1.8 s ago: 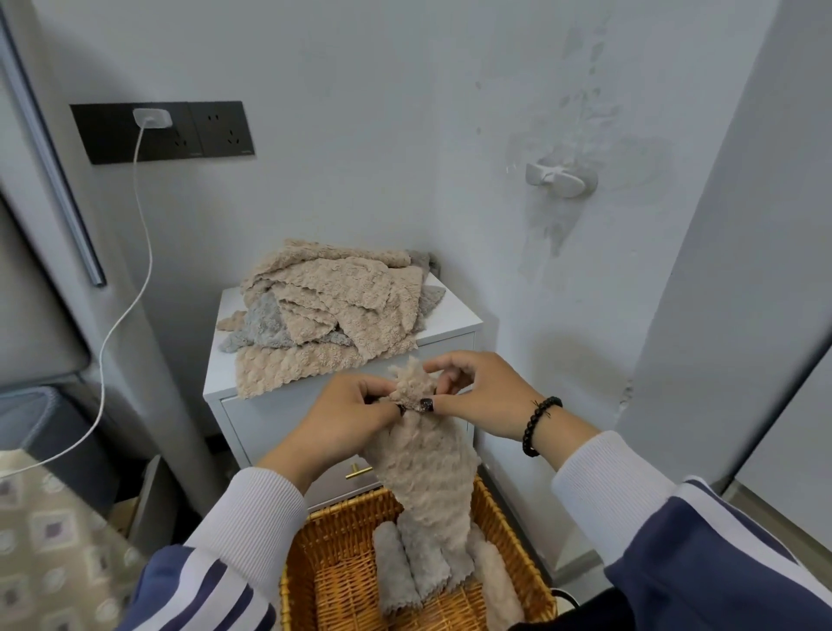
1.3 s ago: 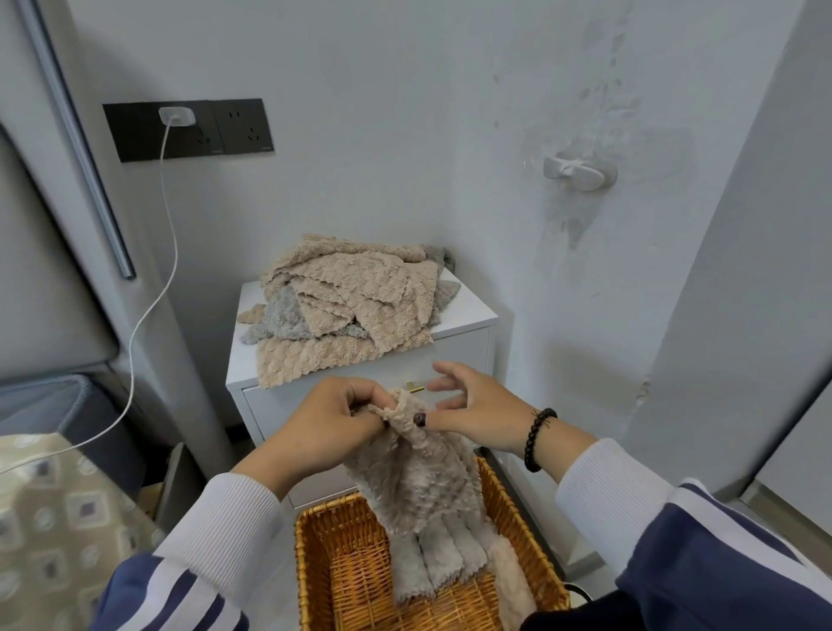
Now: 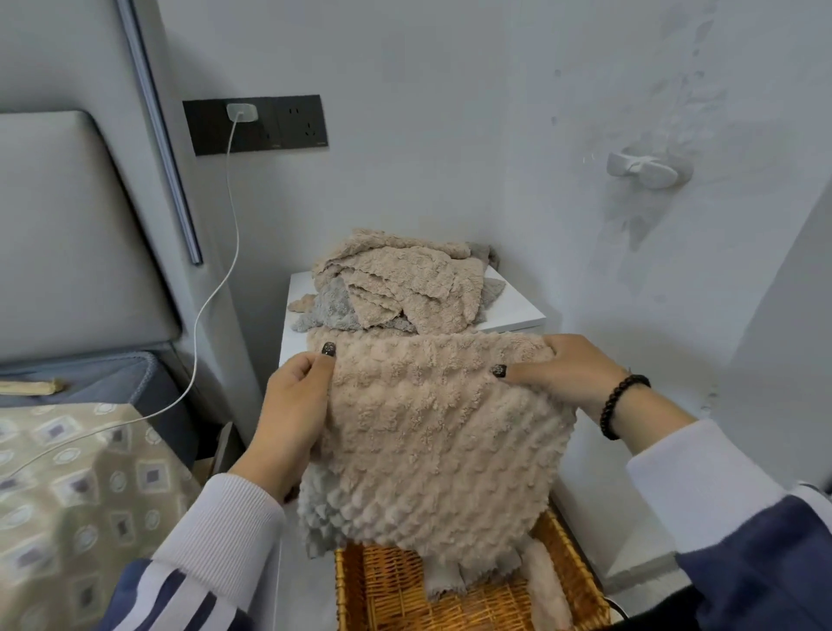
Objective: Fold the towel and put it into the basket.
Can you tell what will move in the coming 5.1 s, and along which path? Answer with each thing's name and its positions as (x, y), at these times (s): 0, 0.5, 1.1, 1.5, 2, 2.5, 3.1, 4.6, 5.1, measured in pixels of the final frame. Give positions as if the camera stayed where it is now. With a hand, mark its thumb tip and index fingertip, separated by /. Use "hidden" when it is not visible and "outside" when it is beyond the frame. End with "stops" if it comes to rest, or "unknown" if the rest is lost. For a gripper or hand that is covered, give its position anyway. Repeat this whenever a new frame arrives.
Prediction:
beige textured towel: (435, 440) (437, 430) (436, 450) (439, 407) (470, 470) (474, 445) (463, 436) (466, 464) (435, 462)
left hand: (335, 344)/(338, 374) (352, 352)/(361, 386) (416, 358)/(432, 379) (420, 356)/(417, 386) (440, 364)/(462, 387) (440, 367)/(468, 376) (447, 362)/(476, 371) (440, 389)/(430, 345) (416, 363)/(419, 369)
right hand: (486, 365)/(518, 348) (502, 357)/(504, 343) (483, 384)/(441, 383) (470, 391)/(486, 403) (467, 376)/(447, 373) (460, 360)/(466, 357) (456, 360)/(459, 356) (451, 406)/(449, 371) (421, 439)/(430, 396)

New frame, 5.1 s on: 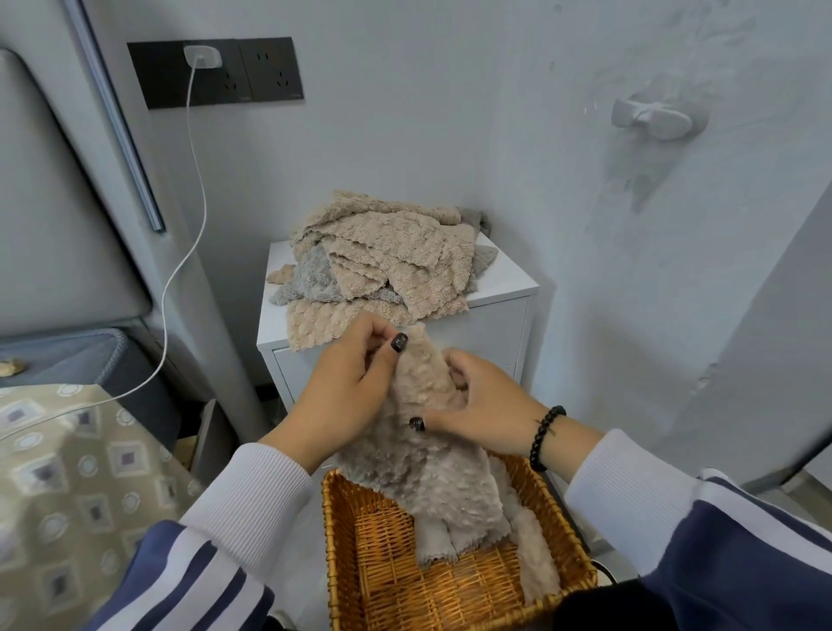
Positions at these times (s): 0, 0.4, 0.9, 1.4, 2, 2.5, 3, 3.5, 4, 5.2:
beige textured towel: (422, 442) (378, 393) (428, 352) (423, 347) (424, 381) (418, 393) (418, 412) (416, 391) (430, 387) (500, 376)
left hand: (400, 337)/(404, 344) (271, 282)/(280, 291) (307, 313)/(319, 328) (319, 321)/(328, 324) (346, 314)/(349, 347) (393, 342)/(412, 360) (402, 346)/(409, 357) (369, 335)/(394, 344) (406, 347)/(406, 333) (466, 365)/(479, 354)
right hand: (408, 418)/(417, 372) (440, 416)/(450, 409) (519, 316)/(512, 312) (514, 333)/(514, 313) (499, 314)/(521, 329) (426, 349)/(432, 336) (427, 379)/(397, 341) (441, 343)/(456, 307) (448, 358)/(455, 355) (523, 372)/(501, 363)

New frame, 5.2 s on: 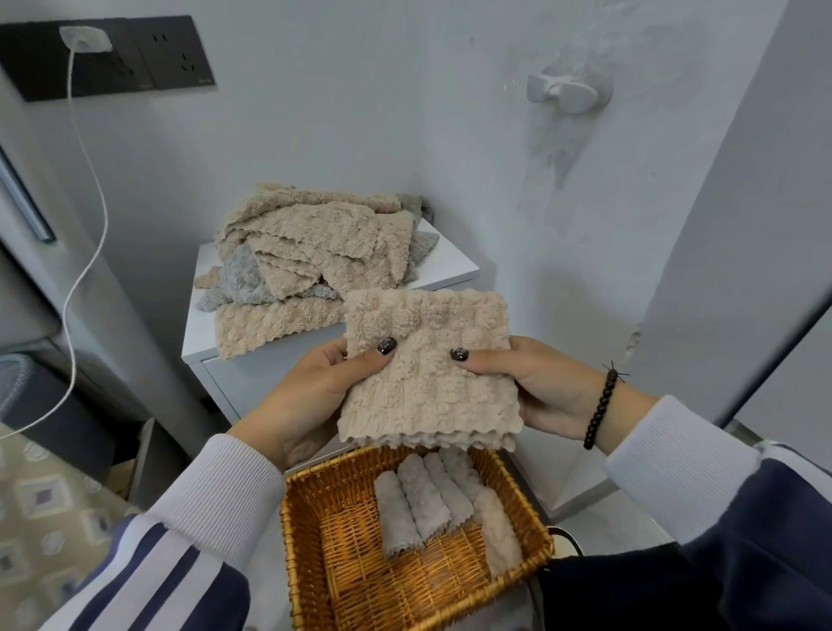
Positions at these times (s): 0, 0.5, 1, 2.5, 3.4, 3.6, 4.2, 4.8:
beige textured towel: (426, 367) (477, 352) (520, 339) (477, 442) (456, 501) (451, 517) (465, 520) (460, 532)
left hand: (388, 360)/(406, 346) (424, 368)/(432, 327) (427, 368)/(452, 316) (455, 452)/(459, 394) (439, 510)/(437, 503) (453, 508)/(433, 502) (463, 509)/(456, 512) (432, 526)/(459, 498)
right hand: (446, 361)/(429, 353) (512, 352)/(481, 335) (575, 356)/(524, 312) (485, 476)/(481, 446) (450, 529)/(463, 501) (444, 551)/(455, 526) (448, 539)/(464, 522) (474, 551)/(472, 523)

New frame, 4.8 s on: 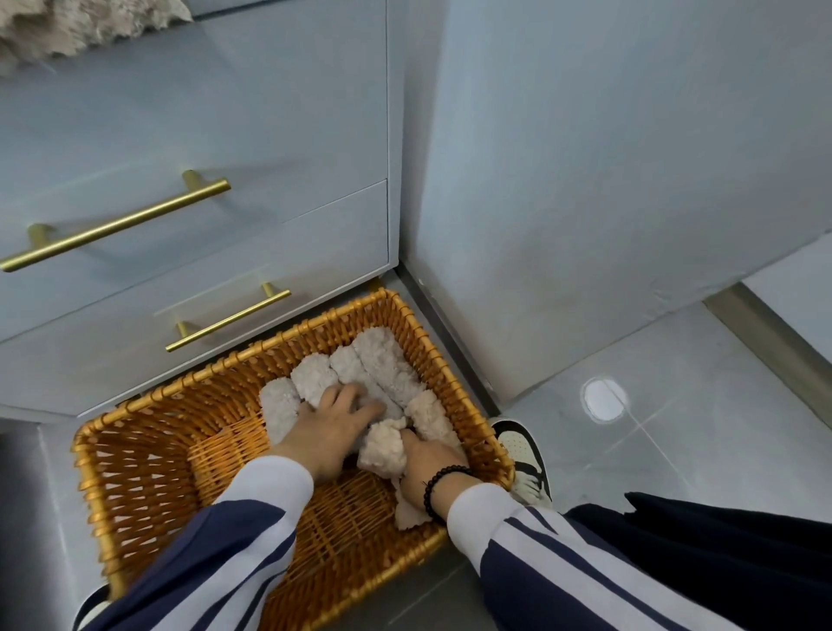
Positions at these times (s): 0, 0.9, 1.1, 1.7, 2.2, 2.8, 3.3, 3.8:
beige textured towel: (386, 453) (402, 512) (402, 512) (411, 498) (405, 523) stops
left hand: (348, 447)/(385, 404) (328, 454)/(366, 389) (309, 442)/(354, 381) (315, 434)/(347, 378) (283, 446)/(299, 376) (13, 533)/outside unknown
right hand: (406, 472)/(403, 430) (392, 487)/(376, 452) (400, 490)/(385, 469) (413, 483)/(389, 449) (402, 428)/(385, 410) (270, 406)/(282, 363) outside unknown

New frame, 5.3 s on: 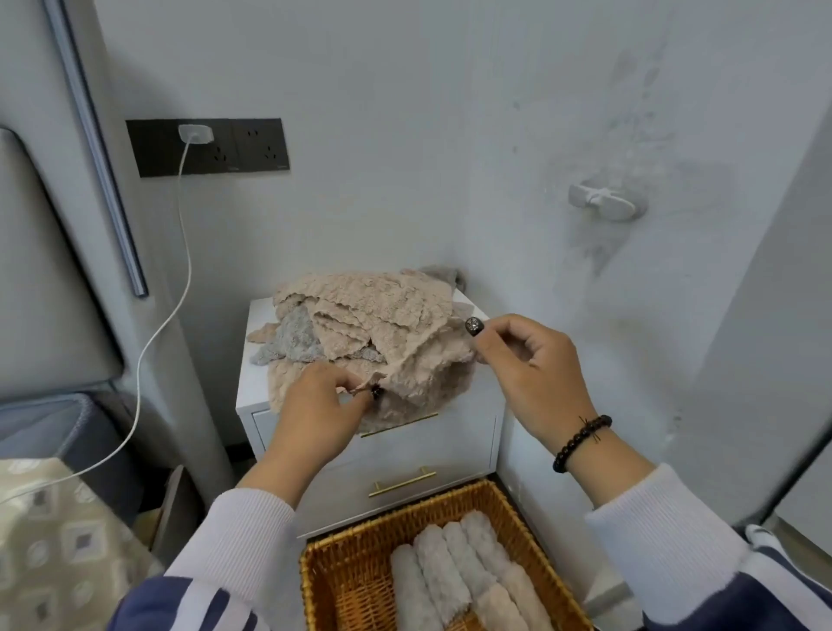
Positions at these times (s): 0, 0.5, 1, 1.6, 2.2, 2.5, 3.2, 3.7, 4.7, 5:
beige textured towel: (422, 367) (408, 490) (418, 466) (428, 510) (417, 528) (441, 547) (408, 498) (416, 480) (371, 447) (390, 428)
left hand: (371, 387)/(369, 402) (347, 391)/(338, 405) (352, 388)/(336, 419) (382, 417)/(397, 428) (390, 424)/(413, 439) (400, 437)/(424, 450) (384, 420)/(395, 429) (374, 397)/(379, 396) (254, 344)/(265, 360) (258, 367)/(273, 384)
right hand: (471, 328)/(470, 346) (494, 409)/(488, 403) (480, 435)/(475, 449) (439, 455)/(444, 454) (428, 428)/(407, 430) (424, 443)/(429, 439) (441, 434)/(476, 437) (447, 393)/(457, 357) (430, 452)/(451, 451) (473, 395)/(475, 397)

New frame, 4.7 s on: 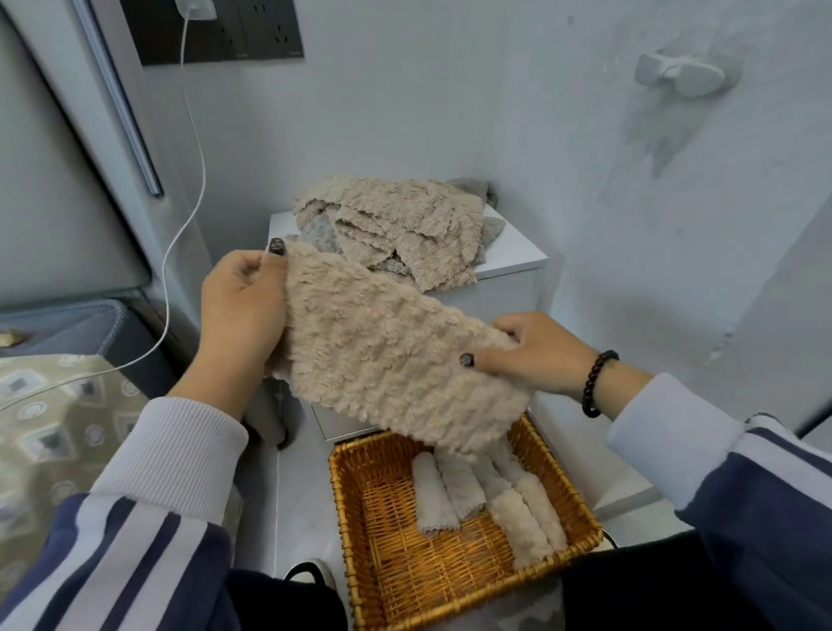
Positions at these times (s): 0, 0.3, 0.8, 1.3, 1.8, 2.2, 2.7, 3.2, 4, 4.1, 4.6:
beige textured towel: (397, 351) (417, 335) (438, 325) (459, 343) (463, 351) (453, 349) (419, 372) (424, 364) (490, 348) (511, 368) (537, 367)
left hand: (274, 238)/(287, 257) (280, 266)/(296, 285) (313, 286)/(330, 291) (357, 290)/(363, 308) (426, 302)/(436, 309) (417, 298)/(435, 309) (394, 307)/(415, 326) (412, 331)/(412, 300) (438, 313)/(435, 312) (466, 337)/(468, 335) (505, 352)/(525, 345)
right hand: (458, 356)/(478, 358) (506, 301)/(507, 305) (530, 304)/(531, 293) (541, 302)/(551, 307) (492, 298)/(503, 278) (457, 294)/(434, 262) (429, 311)/(434, 310) (423, 276)/(434, 263) (504, 335)/(500, 313) (520, 355)/(507, 329) (568, 326)/(544, 320)

